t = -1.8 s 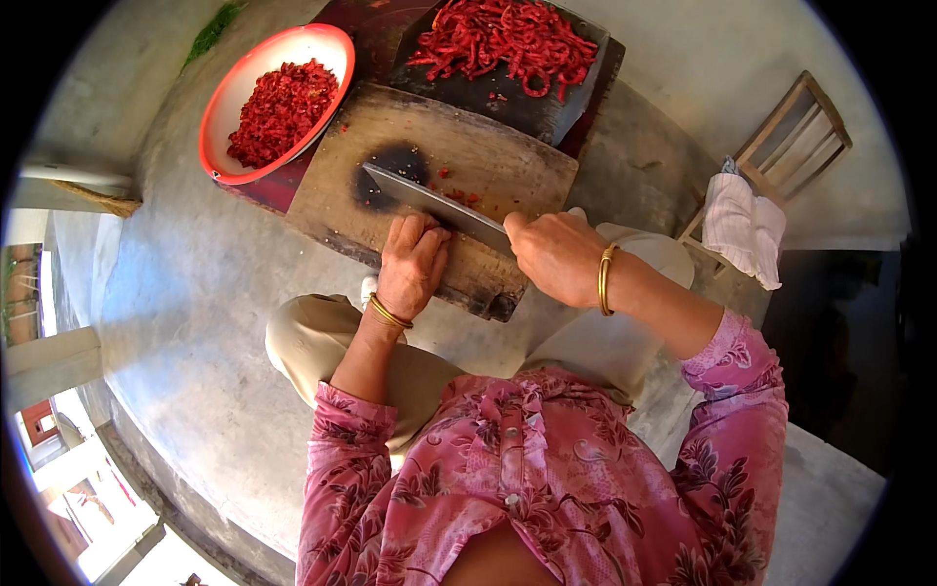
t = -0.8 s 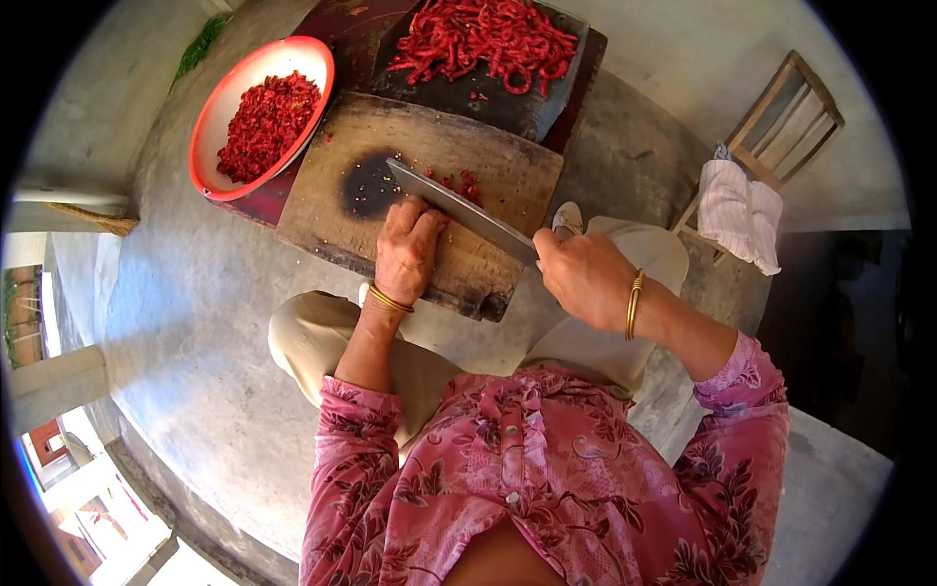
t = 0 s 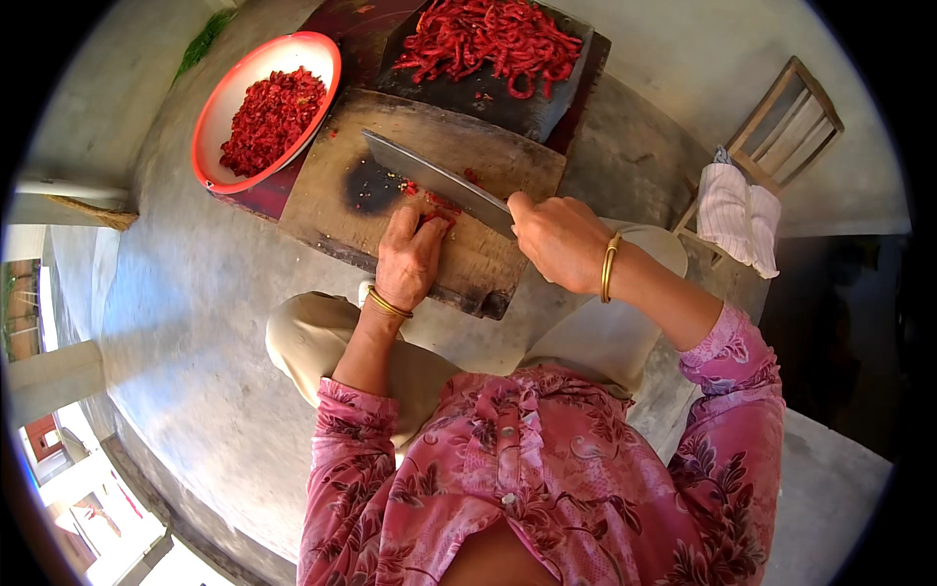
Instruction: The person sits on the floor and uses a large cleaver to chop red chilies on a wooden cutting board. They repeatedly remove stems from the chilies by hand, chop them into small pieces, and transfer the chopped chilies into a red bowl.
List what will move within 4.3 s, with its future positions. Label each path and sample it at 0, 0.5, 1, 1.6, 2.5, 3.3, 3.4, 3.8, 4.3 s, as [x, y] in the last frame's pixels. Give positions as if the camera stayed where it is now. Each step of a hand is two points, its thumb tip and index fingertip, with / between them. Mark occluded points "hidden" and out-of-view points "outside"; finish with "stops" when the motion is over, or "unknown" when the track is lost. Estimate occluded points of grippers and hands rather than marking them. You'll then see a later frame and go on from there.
steel cleaver with wooden handle: [445, 183] [448, 212] [437, 189] [452, 190] [433, 184] [443, 205] [451, 199] [466, 226] [414, 207]
left hand: [440, 231]/[445, 223] [439, 241]/[444, 227] [439, 226]/[444, 212] [439, 226]/[443, 215] [433, 233]/[439, 222] [434, 244]/[443, 234] [432, 242]/[441, 232] [429, 240]/[433, 231] [429, 248]/[437, 237]
right hand: [526, 236]/[534, 225] [544, 269]/[537, 253] [526, 237]/[525, 225] [539, 248]/[543, 238] [506, 233]/[515, 223] [517, 247]/[528, 237] [516, 241]/[531, 233] [554, 275]/[558, 264] [508, 254]/[502, 239]

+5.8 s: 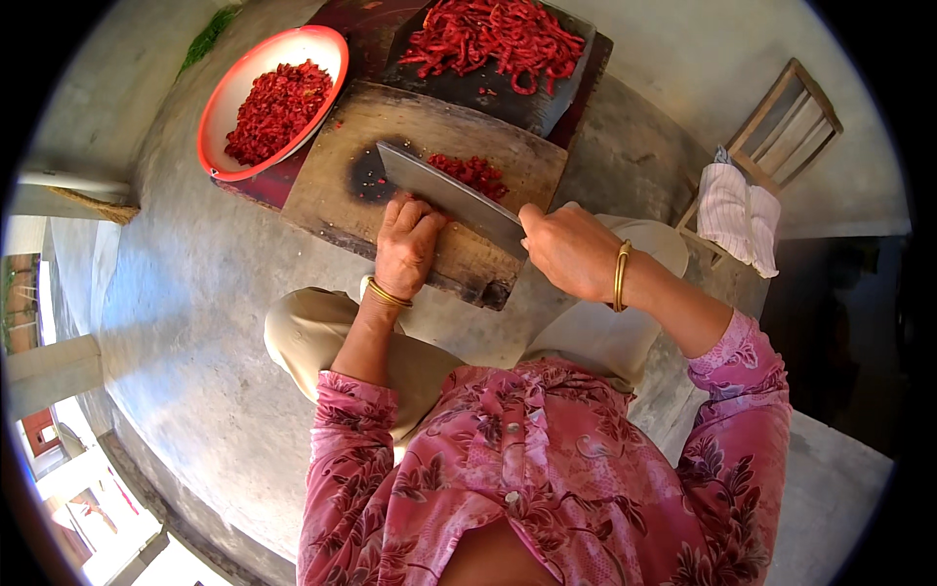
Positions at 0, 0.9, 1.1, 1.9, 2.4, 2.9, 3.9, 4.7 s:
steel cleaver with wooden handle: [455, 199] [417, 195] [413, 195] [455, 212] [442, 183] [427, 213] [417, 213] [537, 174]
left hand: [438, 225]/[443, 219] [425, 233]/[428, 221] [429, 236]/[433, 226] [432, 233]/[432, 225] [429, 234]/[431, 225] [429, 239]/[432, 231] [428, 245]/[430, 241] [377, 141]/[363, 115]
right hand: [533, 247]/[546, 238] [504, 238]/[496, 225] [501, 238]/[492, 226] [545, 258]/[540, 246] [501, 224]/[518, 218] [530, 253]/[521, 242] [515, 263]/[505, 245] [571, 226]/[567, 231]

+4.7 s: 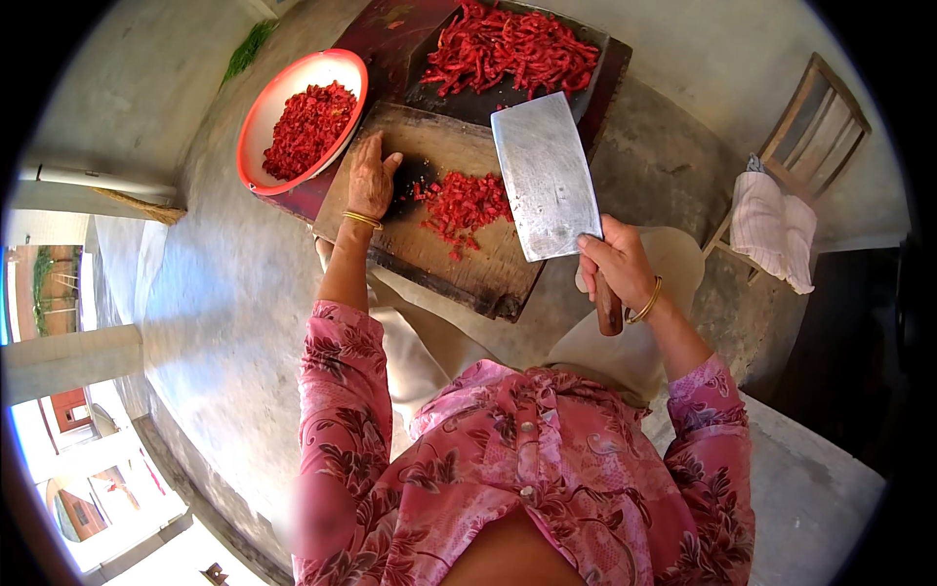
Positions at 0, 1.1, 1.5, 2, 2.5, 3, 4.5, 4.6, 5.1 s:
steel cleaver with wooden handle: [549, 188] [499, 215] [478, 216] [337, 90] [448, 101] [486, 172] [456, 199] [457, 207] [471, 207]
small pile of chopped red chilies: [464, 205] [469, 195] [448, 191] [300, 87] hidden hidden hidden hidden hidden
left hand: [402, 156]/[388, 132] [504, 230]/[475, 174] [481, 209]/[457, 173] [324, 76]/[309, 61] [345, 142]/[344, 134] [396, 155]/[393, 159] [378, 88]/[375, 93] [398, 92]/[394, 96] [487, 88]/[485, 78]
right hand: [582, 239]/[579, 244] [524, 261]/[528, 270] [491, 263]/[497, 270] [355, 118]/[367, 123] [486, 140]/[487, 148] [525, 210]/[530, 219] [525, 258]/[496, 232] [520, 260]/[493, 237] [514, 260]/[502, 246]

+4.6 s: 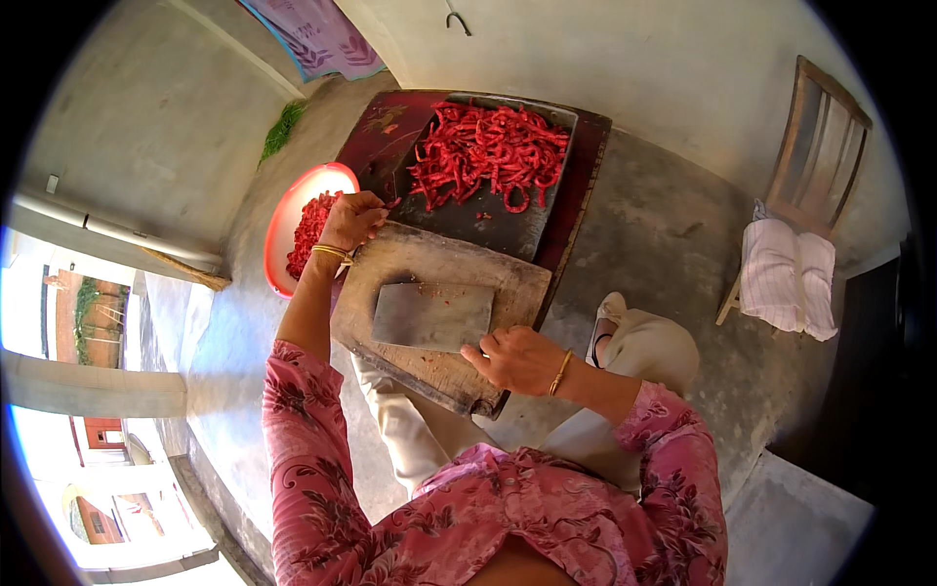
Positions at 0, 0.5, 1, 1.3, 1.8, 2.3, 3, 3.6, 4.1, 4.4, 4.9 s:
bunch of long whole red chilies: hidden hidden hidden [470, 225] [473, 236] [491, 248] [492, 244] [485, 246] stops
left hand: [385, 212]/[382, 216] [470, 193]/[469, 182] [457, 193]/[453, 202] [464, 238]/[465, 246] [461, 255]/[461, 201] [449, 167]/[448, 165] [419, 151]/[422, 147] [454, 226]/[464, 220] [428, 218]/[431, 215] [382, 179]/[383, 161] [478, 169]/[479, 154]
right hand: [497, 365]/[470, 347] [491, 366]/[481, 353] [485, 255]/[481, 251] [486, 236]/[483, 213] [467, 245]/[461, 237] [482, 234]/[480, 243] [483, 220]/[484, 238] [477, 227]/[477, 239] [477, 235]/[477, 247] [473, 236]/[470, 244] [477, 237]/[471, 235]

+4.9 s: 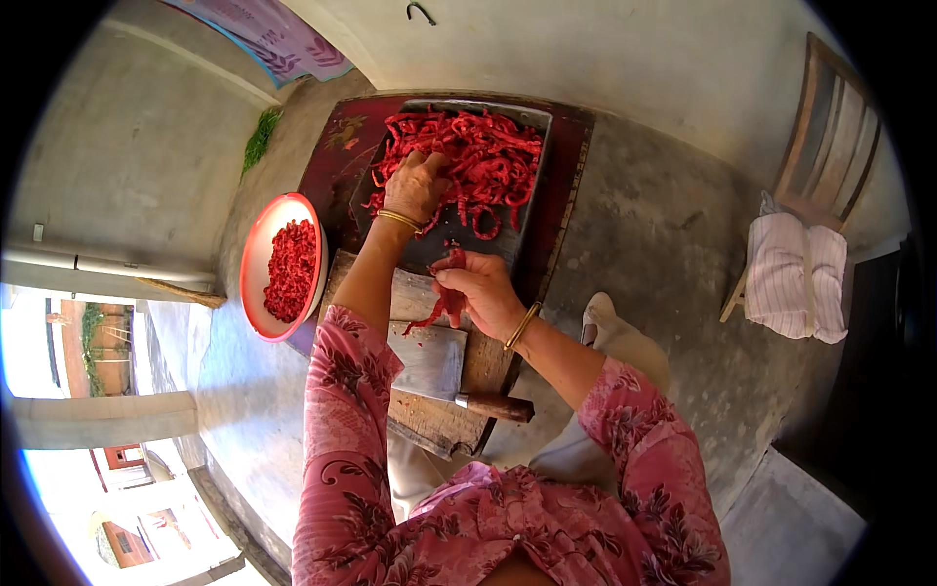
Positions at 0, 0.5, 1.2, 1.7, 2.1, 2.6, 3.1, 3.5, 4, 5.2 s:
bunch of long whole red chilies: [449, 286] [452, 277] [449, 279] [445, 298] [451, 299] [450, 285] [441, 303] [430, 333] [457, 309] [460, 313]
left hand: [444, 183]/[444, 166] [423, 253]/[426, 225] [430, 287]/[438, 256] [455, 217]/[433, 197] [426, 207]/[421, 213] [412, 263]/[413, 274] [418, 308]/[428, 306] [454, 250]/[450, 239] [437, 245]/[439, 228] [433, 257]/[439, 250]
right hand: [441, 274]/[435, 272] [457, 252]/[450, 252] [449, 254]/[441, 262] [440, 268]/[436, 276] [440, 268]/[439, 273] [437, 268]/[439, 268] [427, 289]/[425, 291] [420, 310]/[417, 324] [453, 276]/[447, 279] [448, 277]/[444, 282]

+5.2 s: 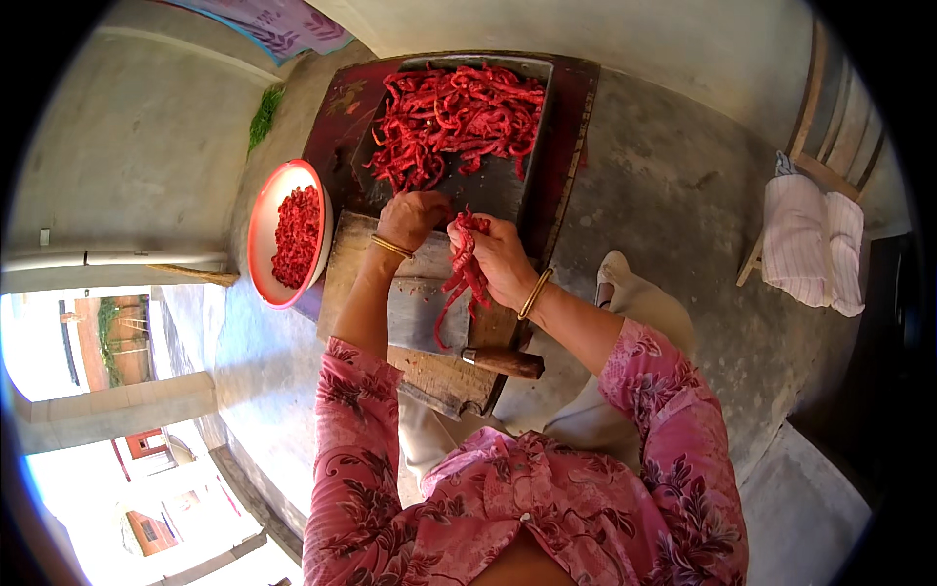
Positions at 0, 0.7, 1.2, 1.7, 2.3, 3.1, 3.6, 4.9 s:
bunch of long whole red chilies: [466, 267] [457, 267] [447, 281] [458, 267] [450, 280] [453, 285] [442, 287] [384, 341]
left hand: [438, 214]/[445, 207] [417, 260]/[425, 250] [445, 188]/[448, 173] [440, 196]/[445, 184] [429, 218]/[437, 205] [311, 220]/[308, 214] [410, 274]/[423, 249] [376, 334]/[382, 324]
right hand: [453, 230]/[449, 236] [446, 237]/[441, 240] [441, 260]/[447, 266] [446, 242]/[447, 242] [437, 263]/[434, 265] [437, 265]/[436, 271] [433, 265]/[432, 265] [352, 328]/[363, 329]

